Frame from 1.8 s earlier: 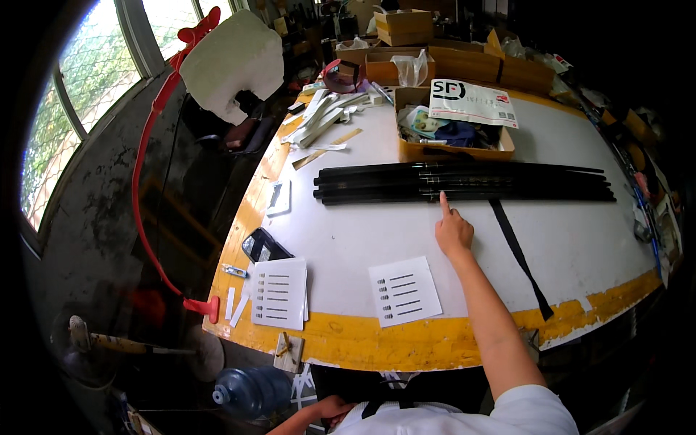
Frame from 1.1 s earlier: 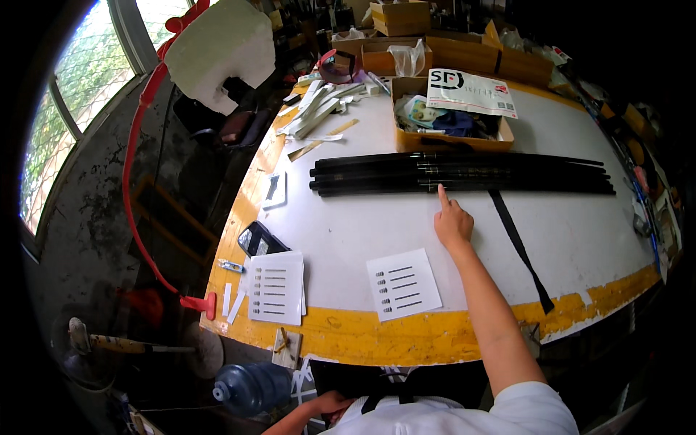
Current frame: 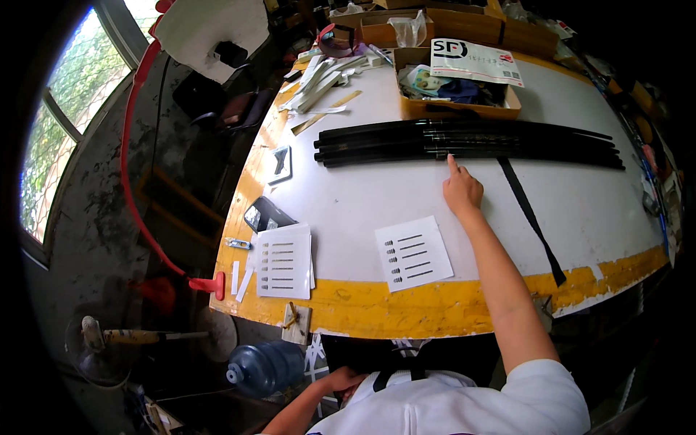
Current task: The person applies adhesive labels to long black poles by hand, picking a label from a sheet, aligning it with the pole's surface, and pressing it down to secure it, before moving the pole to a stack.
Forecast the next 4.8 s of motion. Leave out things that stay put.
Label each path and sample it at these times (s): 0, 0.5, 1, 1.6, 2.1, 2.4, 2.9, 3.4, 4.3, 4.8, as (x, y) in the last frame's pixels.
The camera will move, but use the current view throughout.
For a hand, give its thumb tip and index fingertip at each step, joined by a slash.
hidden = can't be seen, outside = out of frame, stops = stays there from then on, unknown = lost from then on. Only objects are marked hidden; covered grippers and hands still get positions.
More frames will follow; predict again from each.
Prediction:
long black pole with gold lettering: (484, 154) (484, 154) (484, 154) (484, 154) (484, 154) (484, 154) (484, 154) (484, 154) (488, 163) (513, 219)
left hand: (368, 374)/(352, 392) (368, 375)/(351, 392) (368, 375)/(352, 392) (369, 375)/(353, 392) (369, 373)/(354, 391) (368, 374)/(354, 391) (366, 374)/(350, 391) (364, 374)/(349, 390) (367, 373)/(353, 389) (406, 369)/(406, 361)
right hand: (451, 179)/(452, 155) (452, 180)/(452, 156) (454, 179)/(454, 157) (470, 170)/(467, 162) (467, 169)/(463, 165) (462, 193)/(455, 189) (441, 401)/(454, 387) (428, 403)/(423, 411) (505, 162)/(499, 154) (556, 220)/(542, 206)

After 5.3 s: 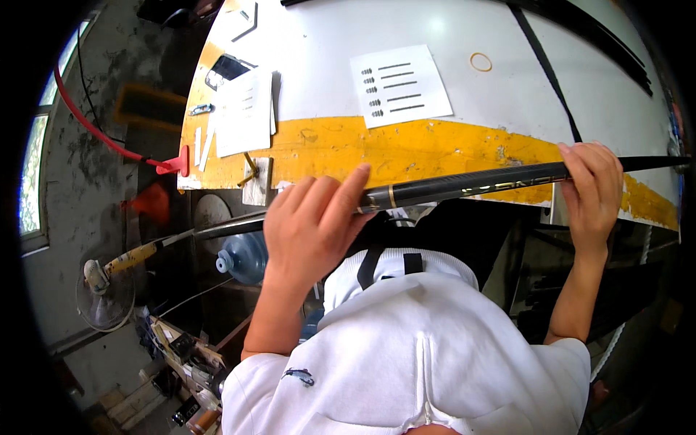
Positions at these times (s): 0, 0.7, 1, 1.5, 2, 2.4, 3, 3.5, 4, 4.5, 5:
long black pole with gold lettering: (478, 183) (455, 216) (448, 232) (431, 243) (436, 241) (449, 231) (449, 231) (450, 232) (454, 235) (429, 216) (410, 162)
left hand: (366, 209)/(362, 166) (344, 245)/(320, 220) (347, 258)/(319, 232) (343, 271)/(314, 242) (333, 272)/(311, 248) (328, 267)/(311, 247) (329, 266)/(318, 248) (334, 268)/(322, 248) (337, 269)/(322, 247) (324, 233)/(310, 207) (307, 169)/(307, 150)
right hand: (567, 172)/(564, 147) (553, 204)/(563, 170) (558, 218)/(566, 182) (537, 227)/(554, 182) (572, 204)/(568, 176) (536, 180)/(555, 167) (553, 184)/(568, 179) (552, 195)/(568, 185) (568, 197)/(573, 180) (575, 211)/(574, 188) (527, 185)/(522, 168)

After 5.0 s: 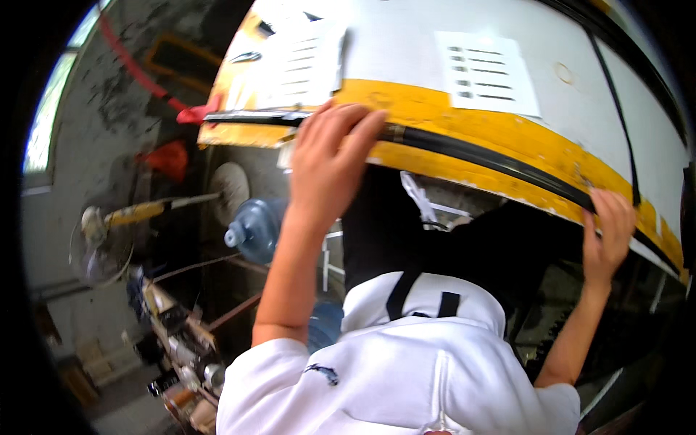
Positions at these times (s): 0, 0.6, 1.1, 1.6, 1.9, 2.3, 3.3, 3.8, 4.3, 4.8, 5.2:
clear label strip with gold print: hidden hidden hidden hidden hidden hidden (479, 60) (478, 58) (484, 46) (526, 38) (578, 204)
left hand: (372, 138)/(381, 114) (348, 140)/(359, 114) (413, 224)/(417, 212) (510, 175)/(511, 156) (514, 172)/(519, 110) (513, 140)/(511, 111) (509, 149)/(512, 109) (506, 141)/(511, 106) (504, 136)/(506, 102) (510, 138)/(512, 93) (530, 277)/(514, 195)
right hand: (592, 211)/(595, 191) (587, 192)/(592, 173) (526, 105)/(520, 63) (528, 106)/(502, 73) (529, 98)/(513, 66) (525, 78)/(524, 57) (519, 61)/(514, 46) (515, 56)/(516, 50) (513, 28)/(510, 38) (594, 25)/(572, 30) (637, 205)/(624, 208)

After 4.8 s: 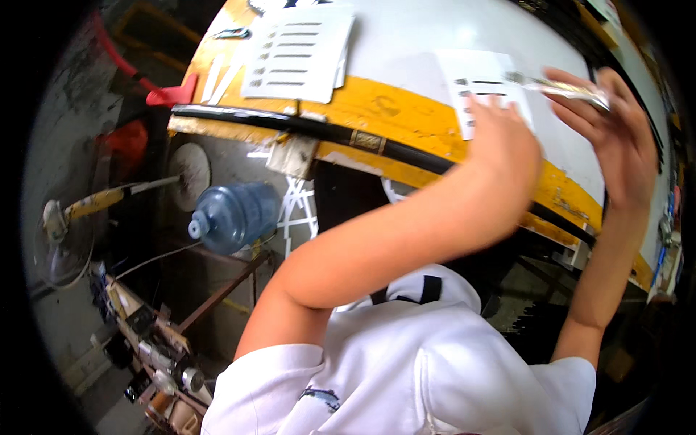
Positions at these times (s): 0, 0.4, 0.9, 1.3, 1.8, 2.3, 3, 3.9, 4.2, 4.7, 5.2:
clear label strip with gold print: (560, 89) (568, 238) (526, 272) (519, 278) (509, 285) (505, 280) (487, 248) (495, 250) (495, 248) (494, 250) (491, 256)
left hand: (508, 161)/(516, 119) (523, 296)/(525, 234) (477, 260)/(469, 252) (471, 268)/(465, 260) (472, 274)/(462, 267) (468, 270)/(456, 267) (449, 242)/(438, 243) (453, 247)/(443, 245) (452, 244)/(443, 242) (449, 247)/(440, 251) (437, 252)/(434, 257)
right hand: (622, 96)/(599, 91) (615, 244)/(602, 243) (589, 280)/(574, 287) (580, 287)/(565, 288) (550, 301)/(552, 291) (551, 294)/(550, 283) (533, 274)/(545, 271) (540, 266)/(548, 262) (540, 261)/(548, 259) (534, 263)/(547, 260) (532, 262)/(542, 261)

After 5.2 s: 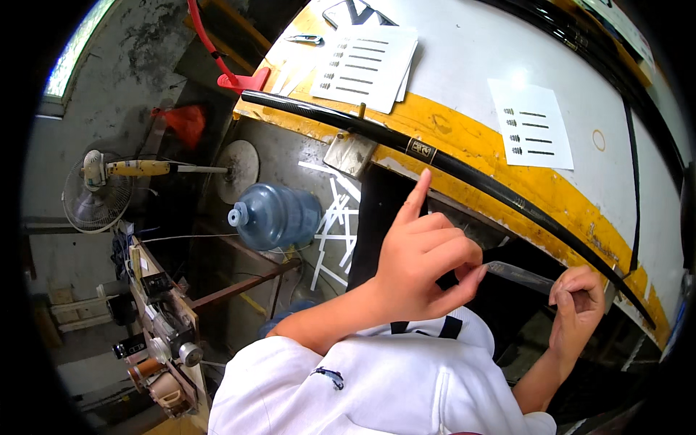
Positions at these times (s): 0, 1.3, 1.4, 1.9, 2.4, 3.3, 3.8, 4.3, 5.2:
clear label strip with gold print: (520, 276) (540, 232) (538, 228) (533, 219) stops
left hand: (470, 263)/(466, 266) (505, 212)/(493, 219) (505, 209)/(491, 215) (500, 205)/(491, 205) (496, 204)/(490, 206) stops
right hand: (559, 289)/(569, 289) (575, 250)/(592, 250) (572, 247)/(590, 247) (563, 241)/(580, 237) (562, 242)/(577, 236) (561, 245)/(577, 232) stops

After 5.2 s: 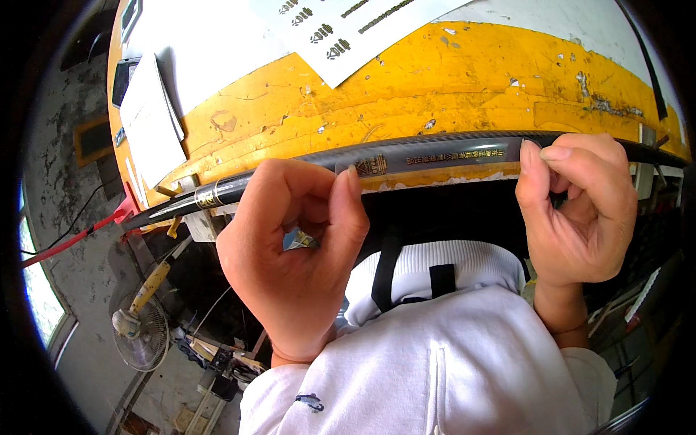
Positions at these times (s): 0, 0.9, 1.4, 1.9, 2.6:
long black pole with gold lettering: (402, 153) (402, 153) (402, 153) (389, 150) (619, 162)
clear label strip with gold print: (434, 158) (430, 154) (438, 151) (418, 145) (638, 173)
left hand: (350, 177)/(332, 199) (360, 170)/(343, 189) (308, 170)/(303, 168) (312, 183)/(305, 172) (345, 278)/(210, 216)
right hand: (529, 150)/(547, 137) (521, 183)/(504, 134) (497, 189)/(476, 138) (510, 189)/(487, 131) unknown

